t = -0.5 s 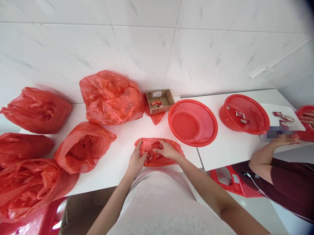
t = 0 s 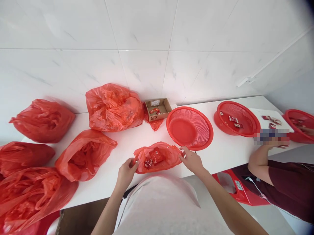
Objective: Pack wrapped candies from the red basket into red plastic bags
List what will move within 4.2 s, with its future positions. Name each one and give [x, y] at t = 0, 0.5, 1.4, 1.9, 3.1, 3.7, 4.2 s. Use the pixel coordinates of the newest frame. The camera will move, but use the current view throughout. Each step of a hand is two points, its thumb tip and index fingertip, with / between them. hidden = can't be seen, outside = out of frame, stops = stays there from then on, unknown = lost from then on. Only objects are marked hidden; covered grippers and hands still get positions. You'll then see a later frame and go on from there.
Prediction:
small red plastic bag: [157, 158] [155, 162] [147, 166] [147, 163] [146, 167] [146, 152] [151, 160]
left hand: [139, 161]/[138, 161] [132, 157]/[130, 161] [146, 152]/[148, 160] [149, 158]/[150, 165] [133, 161]/[142, 157] [133, 162]/[139, 157] [136, 170]/[142, 174]
right hand: [180, 155]/[179, 151] [180, 148]/[180, 149] [150, 162]/[147, 152] [146, 159]/[141, 155] [144, 154]/[138, 148] [161, 137]/[160, 144] [165, 136]/[162, 142]

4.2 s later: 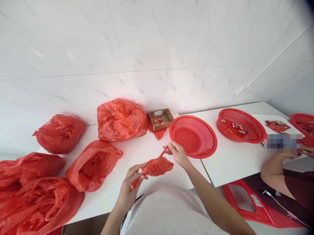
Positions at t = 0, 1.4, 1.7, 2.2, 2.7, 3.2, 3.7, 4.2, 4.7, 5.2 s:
small red plastic bag: [156, 166] [148, 172] [147, 176] [146, 173] [140, 175] [125, 192] outside outside outside outside
left hand: [143, 176]/[148, 181] [146, 170]/[146, 168] [141, 167]/[141, 163] [137, 168]/[140, 166] [137, 170]/[139, 167] [91, 197]/[92, 195] outside unknown
right hand: [169, 143]/[166, 149] [151, 166]/[146, 162] [146, 169]/[143, 163] [149, 165]/[146, 168] [135, 186]/[132, 168] [124, 191]/[124, 179] [155, 184]/[156, 186] [163, 184]/[164, 186] [165, 180]/[166, 183] [168, 179]/[168, 182]

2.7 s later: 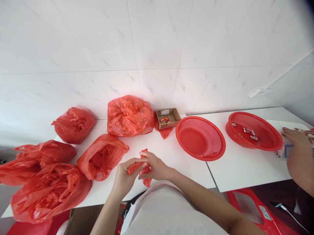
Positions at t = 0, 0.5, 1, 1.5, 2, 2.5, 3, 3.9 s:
small red plastic bag: [144, 170] [129, 185] [101, 233] [109, 233] [118, 232] [118, 232] [118, 232] hidden
open red bag holding spare bags: [102, 157] [102, 157] [102, 157] [102, 157] [102, 157] [104, 155] [100, 164] [111, 167]
left hand: [144, 164]/[146, 162] [101, 184]/[101, 183] outside unknown
right hand: [140, 179]/[138, 162] [129, 183]/[129, 172] [158, 180]/[159, 183] [166, 182]/[167, 184] [168, 178]/[169, 181] [172, 178]/[172, 181] [153, 166]/[152, 168] [132, 154]/[131, 154]

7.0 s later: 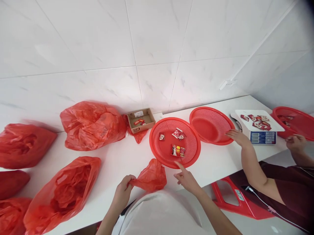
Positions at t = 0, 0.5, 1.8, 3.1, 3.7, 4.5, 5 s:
small red plastic bag: [151, 177] [143, 180] [131, 179] [137, 175] [138, 173] [144, 174] [145, 171]
dark red wrapped candy: [162, 136] [162, 136] [162, 136] [161, 138] [139, 176] [150, 174] [150, 174]
left hand: [132, 183]/[136, 183] [123, 189]/[129, 191] [113, 202]/[114, 199] [126, 175]/[126, 183] [122, 170]/[126, 166] [128, 173]/[130, 173] [128, 167]/[130, 170]
right hand: [175, 172]/[174, 162] [142, 185]/[148, 191] [147, 161]/[147, 168] [161, 143]/[159, 139] [136, 174]/[137, 174] [175, 139]/[176, 131] [174, 133]/[172, 134]

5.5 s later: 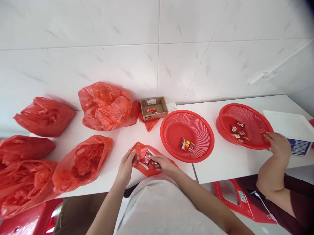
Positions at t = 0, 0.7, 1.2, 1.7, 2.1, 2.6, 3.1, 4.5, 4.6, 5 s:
small red plastic bag: [149, 161] [142, 163] [143, 162] [146, 161] [144, 162] [142, 163] [138, 166] [130, 171] [123, 174] [138, 169]
bunch of red and yellow candies: [187, 145] [187, 145] [187, 145] [185, 145] [187, 142] [151, 157] [134, 165] [133, 167] [129, 169] [143, 167]
left hand: [136, 149]/[139, 145] [135, 155]/[130, 146] [135, 155]/[128, 145] [134, 155]/[127, 146] unknown
right hand: [152, 154]/[151, 160] [155, 153]/[150, 152] [149, 158]/[146, 153] [183, 151]/[184, 138] [184, 142]/[182, 139] [152, 158]/[151, 160] [148, 153]/[146, 156] [145, 170]/[146, 168] [138, 179]/[139, 176] [167, 152]/[165, 152]

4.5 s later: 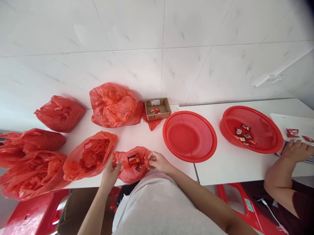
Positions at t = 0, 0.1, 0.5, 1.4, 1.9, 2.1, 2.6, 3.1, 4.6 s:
small red plastic bag: [132, 164] [126, 166] [140, 161] [145, 160] [146, 163] [149, 164] [151, 163] [148, 162] [150, 160]
bunch of red and yellow candies: [135, 161] [132, 162] [144, 159] [152, 156] hidden hidden hidden hidden hidden
left hand: [122, 160]/[116, 152] [122, 160]/[116, 153] [120, 160]/[121, 155] [127, 170]/[123, 164] [129, 161]/[129, 155] [153, 169]/[153, 153] [150, 150]/[151, 158] [141, 166]/[148, 166] [140, 154]/[150, 150]
right hand: [146, 164]/[147, 163] [140, 169]/[141, 167] [168, 146]/[166, 147] [171, 157]/[172, 159] [166, 149]/[167, 150] [146, 166]/[143, 166] [158, 155]/[157, 156] [151, 151]/[144, 150] [159, 142]/[160, 151]

